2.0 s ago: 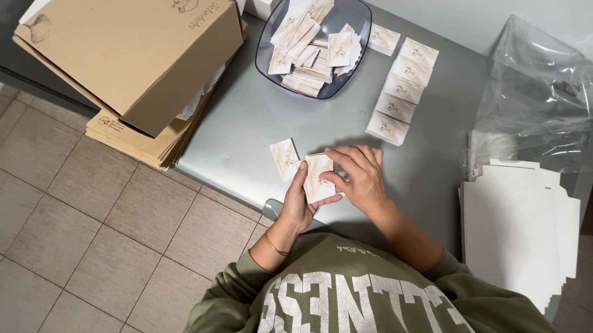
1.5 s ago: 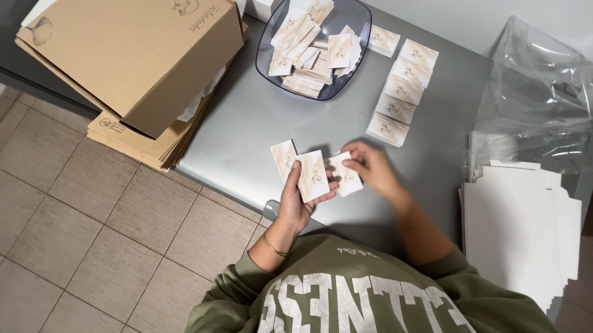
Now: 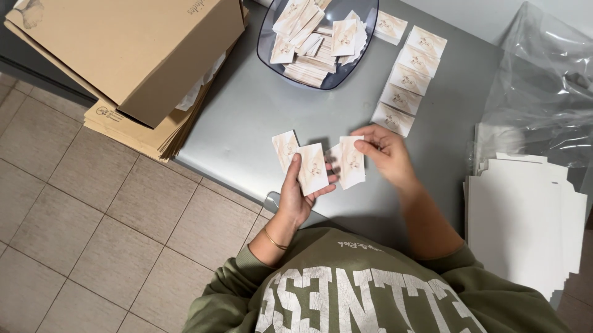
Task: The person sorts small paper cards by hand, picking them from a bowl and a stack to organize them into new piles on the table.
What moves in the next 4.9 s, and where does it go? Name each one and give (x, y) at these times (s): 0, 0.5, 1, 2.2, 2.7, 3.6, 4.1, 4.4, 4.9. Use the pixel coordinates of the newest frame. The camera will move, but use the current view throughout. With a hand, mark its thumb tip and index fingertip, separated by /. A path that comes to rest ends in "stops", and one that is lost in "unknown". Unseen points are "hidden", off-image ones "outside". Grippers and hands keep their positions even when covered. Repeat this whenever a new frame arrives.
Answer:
small printed card: hidden hidden hidden (317, 171) (319, 172) (347, 169) hidden hidden hidden
small printed card: hidden hidden hidden hidden hidden (309, 169) (318, 172) (320, 172) (354, 161)
right hand: (358, 144)/(355, 136) (338, 156)/(338, 140) (321, 174)/(327, 145) (327, 163)/(330, 139) (319, 173)/(326, 144) (343, 155)/(340, 146) (324, 166)/(326, 141) (319, 171)/(325, 145) (357, 142)/(352, 136)

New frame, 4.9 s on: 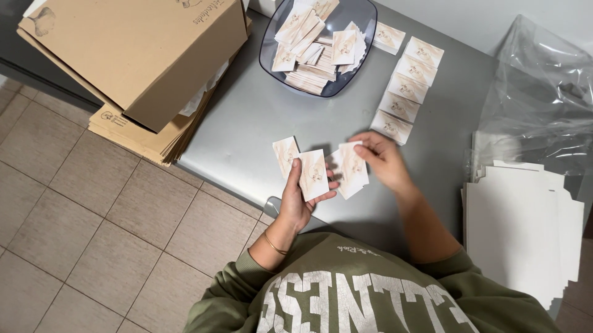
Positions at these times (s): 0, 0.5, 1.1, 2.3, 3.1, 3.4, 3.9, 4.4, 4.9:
small printed card: (354, 166) (346, 175) hidden hidden hidden hidden hidden hidden hidden
small printed card: (313, 175) (317, 176) (321, 178) (347, 176) hidden hidden hidden hidden hidden
small printed card: hidden hidden hidden (317, 176) (329, 177) (351, 173) hidden hidden hidden
small printed card: hidden hidden hidden hidden hidden (316, 175) (319, 178) (323, 179) (351, 176)
right hand: (356, 147)/(352, 141) (342, 156)/(343, 146) (321, 181)/(328, 152) (340, 164)/(343, 149) (334, 172)/(341, 155) (348, 159)/(345, 150) (323, 174)/(326, 146) (323, 175)/(332, 155) (345, 165)/(342, 156)

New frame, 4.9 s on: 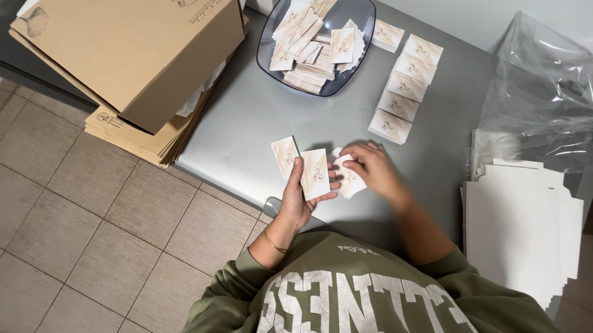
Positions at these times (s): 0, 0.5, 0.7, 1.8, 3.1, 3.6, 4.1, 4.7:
stack of small printed cards: (315, 174) (319, 177) (319, 177) (316, 174) (316, 170) (317, 172) (317, 173) (303, 166)
small printed card: (315, 174) (319, 177) (320, 177) (346, 174) hidden hidden hidden hidden
small printed card: hidden hidden hidden hidden (316, 170) (317, 172) (319, 173) (344, 176)
left hand: (296, 158)/(329, 164) (301, 160)/(329, 163) (300, 160)/(328, 161) (297, 159)/(330, 166) (301, 165)/(328, 157) (302, 167)/(322, 160) (303, 167)/(325, 161) (285, 161)/(310, 152)
right hand: (344, 164)/(341, 155) (323, 177)/(327, 148) (319, 180)/(325, 150) (338, 162)/(340, 145) (343, 158)/(344, 144) (320, 173)/(325, 147) (319, 171)/(328, 150) (336, 166)/(337, 150)

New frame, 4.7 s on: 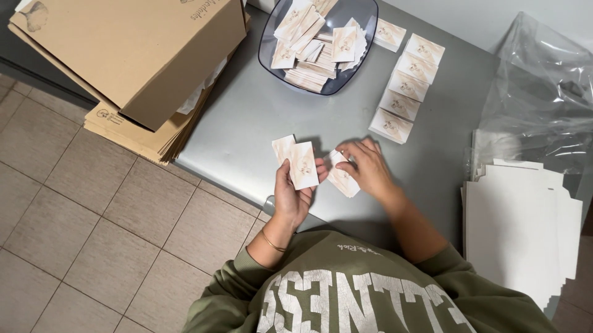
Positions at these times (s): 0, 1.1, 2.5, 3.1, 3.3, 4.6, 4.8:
stack of small printed cards: (304, 166) (302, 166) (318, 171) (301, 166) (308, 167) (318, 172) (318, 171)
small printed card: (304, 166) (355, 163) hidden hidden hidden hidden hidden
small printed card: hidden hidden (320, 171) (346, 172) (344, 175) hidden hidden
left hand: (285, 161)/(311, 152) (280, 159)/(307, 153) (300, 159)/(326, 157) (280, 160)/(306, 153) (288, 159)/(316, 155) (300, 163)/(326, 160) (300, 162)/(324, 159)
right hand: (336, 166)/(338, 149) (353, 153)/(352, 136) (320, 174)/(328, 146) (340, 161)/(338, 147) (336, 165)/(336, 147) (319, 173)/(330, 150) (327, 168)/(335, 155)

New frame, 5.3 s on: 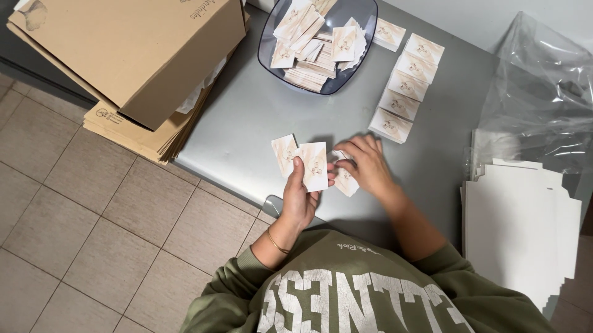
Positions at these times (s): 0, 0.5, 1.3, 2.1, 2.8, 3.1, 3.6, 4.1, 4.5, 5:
small printed card: (313, 167) (324, 171) (343, 173) hidden hidden hidden hidden hidden hidden hidden
small printed card: hidden hidden (314, 169) (319, 170) (320, 171) (321, 172) (348, 165) hidden hidden hidden
small printed card: hidden hidden hidden hidden hidden hidden (305, 166) (313, 168) (319, 171) (341, 161)
right hand: (338, 162)/(337, 151) (324, 167)/(332, 150) (327, 160)/(331, 140) (318, 170)/(326, 144) (318, 170)/(328, 147) (319, 170)/(331, 151) (344, 154)/(344, 137) (325, 163)/(331, 142) (312, 177)/(324, 147) (345, 150)/(350, 132)

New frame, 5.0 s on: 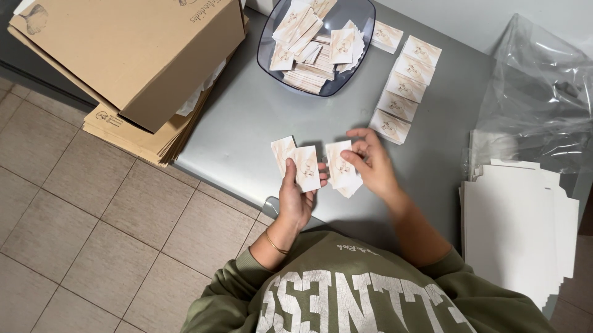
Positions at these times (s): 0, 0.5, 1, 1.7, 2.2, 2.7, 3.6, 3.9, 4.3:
stack of small printed cards: (306, 168) (309, 171) (317, 174) (317, 174) (318, 173) (318, 174) (307, 170) (310, 171) (315, 173)
small printed card: (306, 168) (309, 171) (319, 174) (319, 174) (322, 173) (321, 174) (348, 157) (344, 176) hidden
left hand: (288, 160)/(312, 158) (292, 161)/(317, 159) (301, 162)/(327, 162) (300, 162)/(324, 160) (301, 162)/(327, 163) (302, 163)/(327, 163) (289, 161)/(315, 159) (292, 162)/(318, 161) (299, 162)/(322, 161)
right hand: (345, 153)/(349, 135) (333, 162)/(340, 144) (314, 179)/(322, 150) (314, 176)/(327, 152) (331, 160)/(332, 153) (330, 162)/(329, 151) (354, 140)/(358, 128) (333, 162)/(332, 149) (319, 167)/(325, 146)

